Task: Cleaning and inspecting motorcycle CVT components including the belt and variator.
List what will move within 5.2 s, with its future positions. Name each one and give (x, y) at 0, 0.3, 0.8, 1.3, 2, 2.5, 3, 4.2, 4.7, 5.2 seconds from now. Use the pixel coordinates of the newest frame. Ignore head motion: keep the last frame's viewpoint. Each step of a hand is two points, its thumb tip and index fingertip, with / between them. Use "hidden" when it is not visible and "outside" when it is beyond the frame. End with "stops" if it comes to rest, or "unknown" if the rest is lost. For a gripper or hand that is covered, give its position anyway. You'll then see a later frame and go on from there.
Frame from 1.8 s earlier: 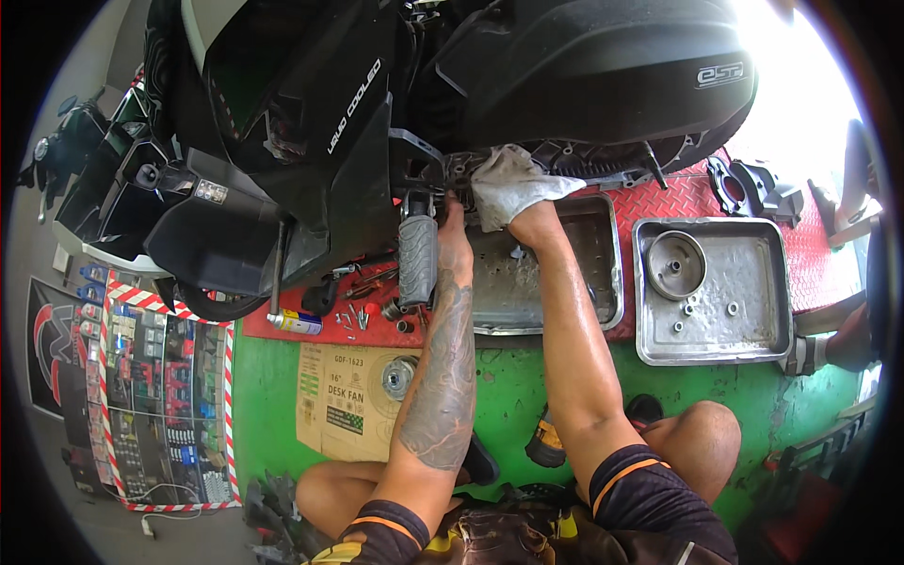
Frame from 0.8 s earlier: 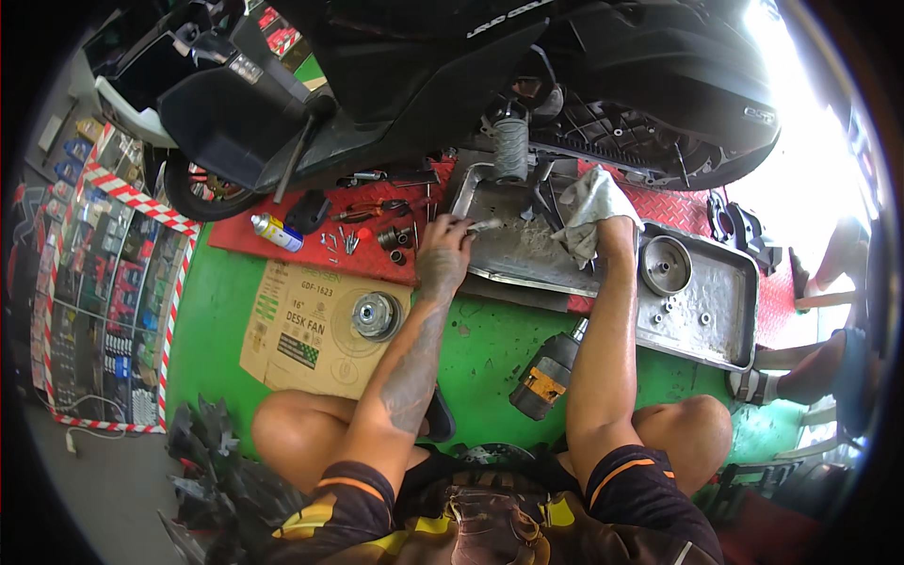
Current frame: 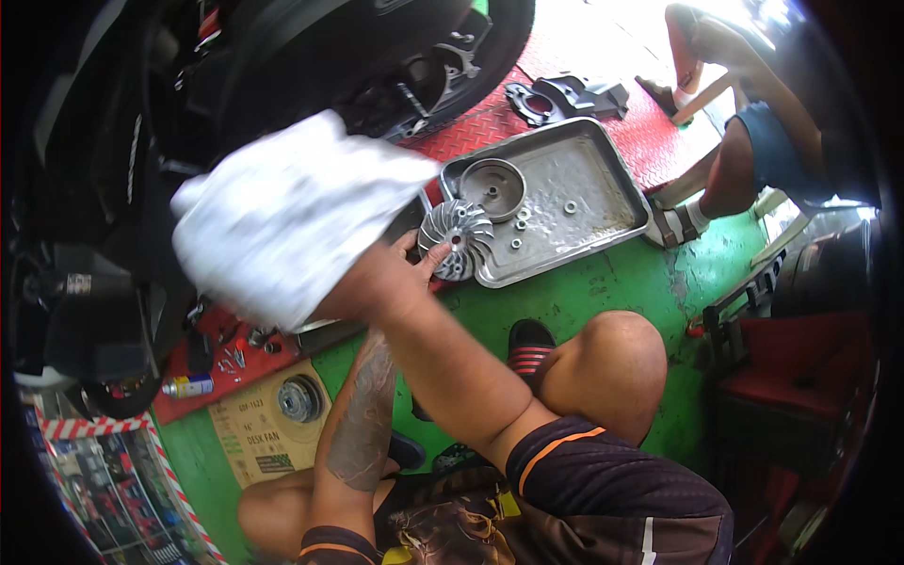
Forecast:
stained white rag: (290, 219) (214, 295) (191, 332) (194, 327) (230, 264) (233, 243) (276, 296) (265, 356) (474, 203) (483, 191)
finned silver drive face disc: (456, 239) (517, 236) (609, 205) (624, 204) (553, 217) (561, 167) stops
left hand: (446, 247)/(434, 234) (489, 256)/(471, 247) (531, 286)/(540, 288) (524, 279)/(536, 279) (528, 225)/(509, 212) (501, 249)/(498, 234) (248, 417)/(244, 420) (274, 403)/(272, 401) (269, 440)/(277, 444) (259, 400)/(240, 402)
right hand: (224, 256)/(224, 233) (189, 371)/(165, 348) (210, 441)/(173, 406) (204, 433)/(165, 401) (242, 431)/(182, 373) (194, 345)/(170, 291) (247, 348)/(204, 311) (277, 410)/(263, 403) (462, 159)/(451, 139) (468, 156)/(464, 134)

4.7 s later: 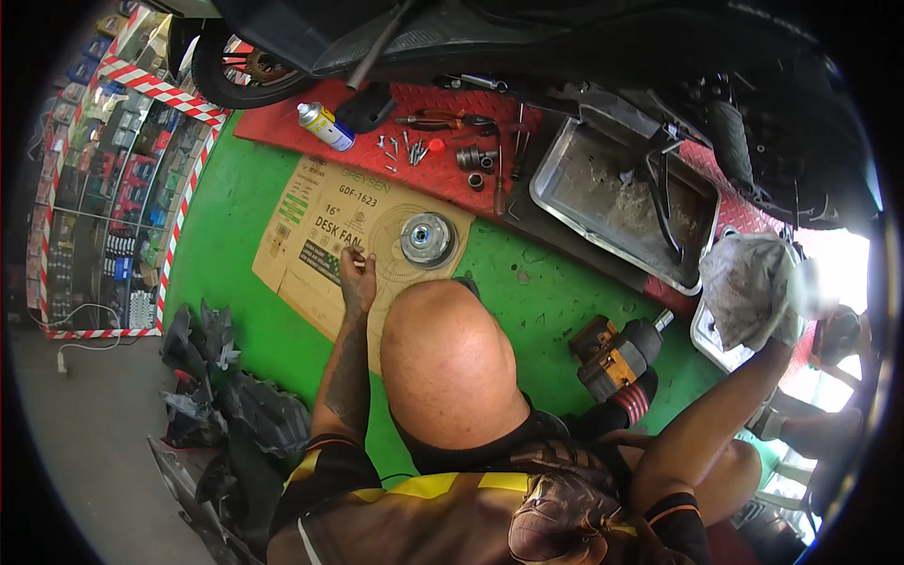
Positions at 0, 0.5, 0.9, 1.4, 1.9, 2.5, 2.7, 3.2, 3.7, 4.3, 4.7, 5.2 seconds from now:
stained white rag: (749, 290) (759, 291) (796, 301) (751, 311) (647, 336) (654, 349) stops
blue and yellow spray can: (326, 127) (326, 127) (325, 129) (265, 168) (568, 241) (657, 187) (666, 190) (673, 188) (671, 184) (672, 187) (671, 188) (653, 181)
left hand: (365, 248)/(365, 257) (396, 205)/(372, 189) (329, 111)/(297, 110) (228, 170)/(205, 170) (565, 255)/(599, 180) (674, 179)/(670, 126) (685, 180)/(680, 128) (699, 181)/(692, 128) (697, 178)/(692, 126) (700, 182)/(691, 127) (698, 183)/(695, 133) (679, 169)/(670, 121)
right hand: (774, 265)/(777, 242) (779, 269)/(783, 249) (784, 290)/(792, 258) (725, 345)/(719, 312) (642, 381)/(631, 365) (650, 390)/(634, 381) (645, 390)/(628, 381) (650, 395)/(630, 384) (655, 396)/(634, 384) (652, 392)/(632, 380) (648, 392)/(630, 379) (643, 389)/(628, 379)

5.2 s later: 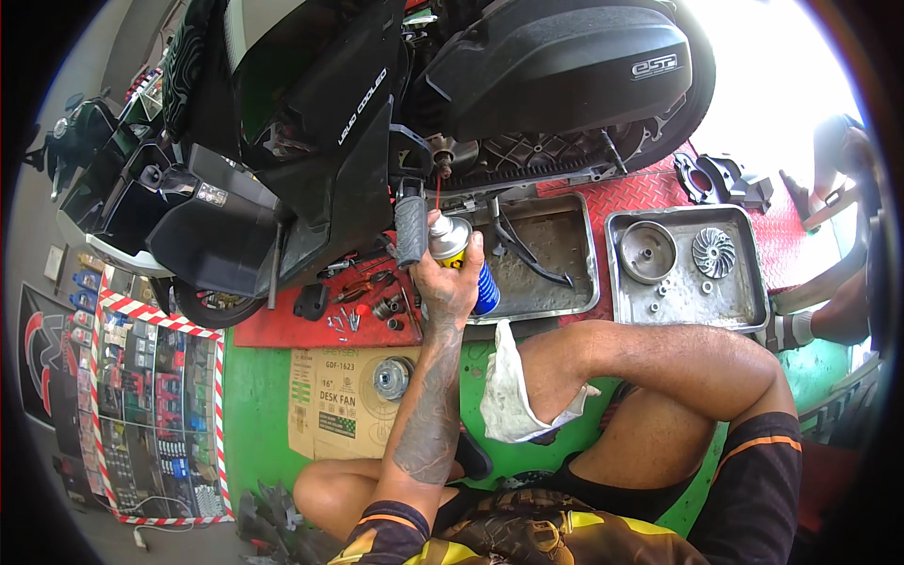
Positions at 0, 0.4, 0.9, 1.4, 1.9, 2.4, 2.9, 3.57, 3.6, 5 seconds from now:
stained white rag: (508, 391) (510, 389) (516, 385) (523, 379) (519, 344) (492, 314) (461, 191) (499, 191) (499, 190) (410, 344)
blue and yellow spray can: (463, 263) (465, 262) (456, 283) (316, 373) (299, 344) (304, 332) stops
black toothed drive belt: (525, 172) (525, 172) (525, 172) (525, 172) (525, 172) (525, 172) (525, 172) (557, 163) (557, 163) (453, 321)
left hand: (472, 239)/(435, 216) (474, 240)/(435, 216) (471, 281)/(436, 229) (316, 375)/(289, 344) (290, 332)/(278, 341) (299, 326)/(286, 330) (318, 398)/(312, 358) (397, 394)/(398, 354) (396, 394)/(396, 354) (378, 332)/(377, 315)
right hand: (513, 425)/(507, 422) (513, 425)/(505, 421) (520, 422)/(514, 417) (532, 417)/(518, 411) (547, 373)/(515, 351) (500, 302)/(488, 292) (459, 156)/(437, 157) (497, 199)/(497, 192) (500, 199)/(501, 194) (407, 356)/(401, 340)

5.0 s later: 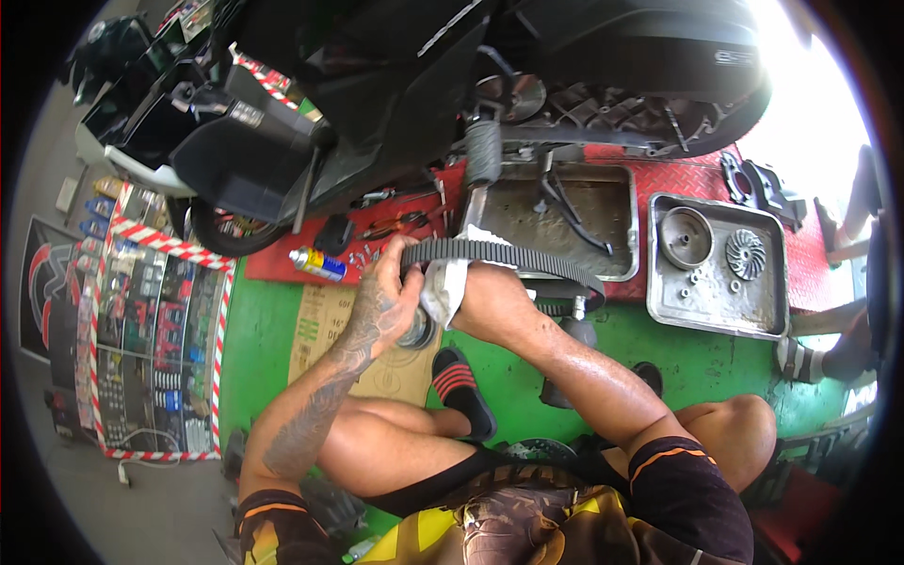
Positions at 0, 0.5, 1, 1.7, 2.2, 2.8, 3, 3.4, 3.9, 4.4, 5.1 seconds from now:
stained white rag: (448, 282) (485, 309) (482, 291) (456, 292) (441, 308) (492, 232) (476, 235) (450, 268) (413, 318) (463, 281) (476, 307)
black toothed drive belt: (506, 260) (513, 255) (422, 246) (354, 283) (257, 239) (355, 300) (354, 307) (362, 315) (349, 325) (225, 229) (290, 130)
left hand: (416, 265)/(418, 247) (438, 238)/(437, 232) (281, 266)/(288, 246) (277, 312)/(263, 285) (243, 315)/(228, 303) (245, 338)/(250, 327) (270, 340)/(256, 322) (286, 341)/(283, 314) (316, 334)/(313, 312) (183, 286)/(157, 279) (282, 166)/(257, 167)
right hand: (443, 294)/(439, 276) (471, 326)/(464, 310) (476, 274)/(469, 263) (436, 286)/(427, 284) (430, 314)/(418, 305) (471, 259)/(461, 238) (452, 257)/(442, 234) (413, 291)/(403, 266) (391, 334)/(378, 328) (442, 301)/(432, 285) (465, 321)/(456, 311)

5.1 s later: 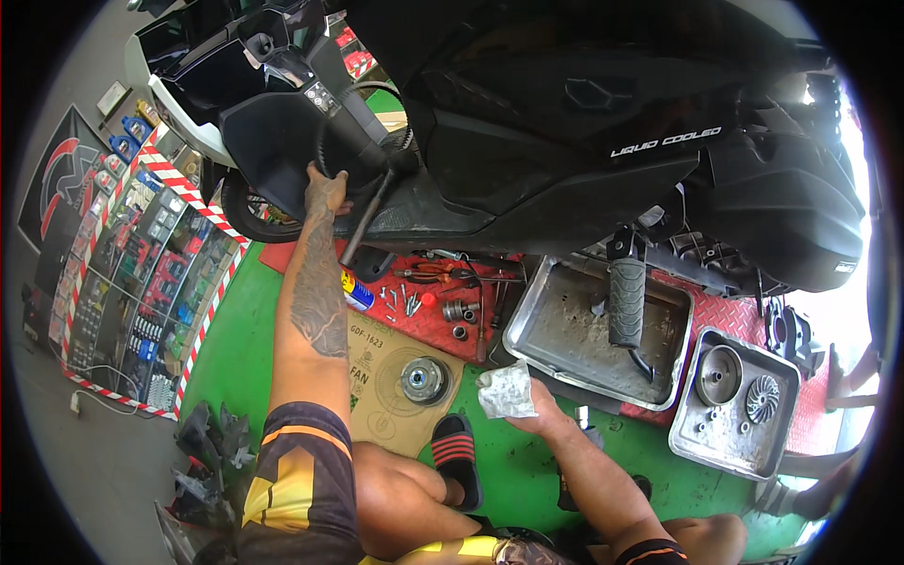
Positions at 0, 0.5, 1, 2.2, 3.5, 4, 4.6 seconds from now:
stained white rag: (506, 391) (504, 385) (505, 382) (647, 322) (648, 229) (642, 259) (634, 345)
round metal variator pulley: hidden hidden hidden (633, 208) (625, 216) (620, 253) (598, 360)
left hand: (343, 172)/(315, 161) (330, 170)/(292, 163) (321, 177)/(316, 181) (403, 294)/(403, 282) (608, 212)/(597, 235) (563, 316)/(564, 317) (556, 347)/(585, 329)
right hand: (491, 402)/(484, 388) (485, 398)/(480, 382) (485, 393)/(478, 379) (652, 311)/(651, 290) (630, 227)/(630, 211) (617, 259)/(617, 245) (625, 341)/(616, 325)

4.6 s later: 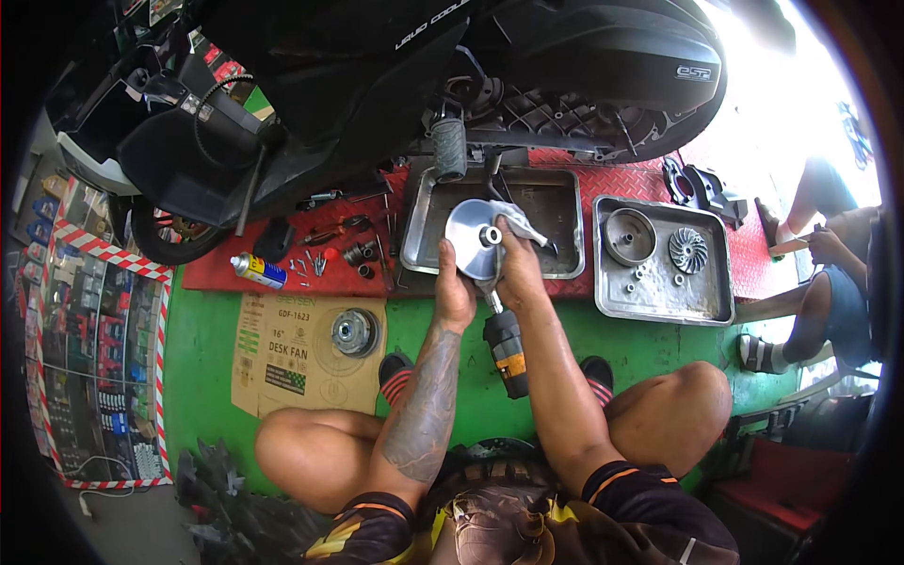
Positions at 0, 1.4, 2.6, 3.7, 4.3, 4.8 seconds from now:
stained white rag: (518, 222) (532, 228) (511, 212) (498, 195) (499, 211) (510, 221)
round metal variator pulley: (479, 237) (468, 235) (486, 222) (499, 230) (454, 216) (456, 229)
left hand: (435, 237)/(464, 219) (438, 235)/(427, 219) (485, 254)/(459, 215) (468, 245)/(460, 230) (468, 244)/(440, 186) (399, 237)/(443, 201)
right hand: (505, 218)/(497, 211) (519, 229)/(474, 208) (511, 210)/(485, 200) (523, 225)/(492, 206) (498, 249)/(469, 216) (513, 270)/(482, 228)

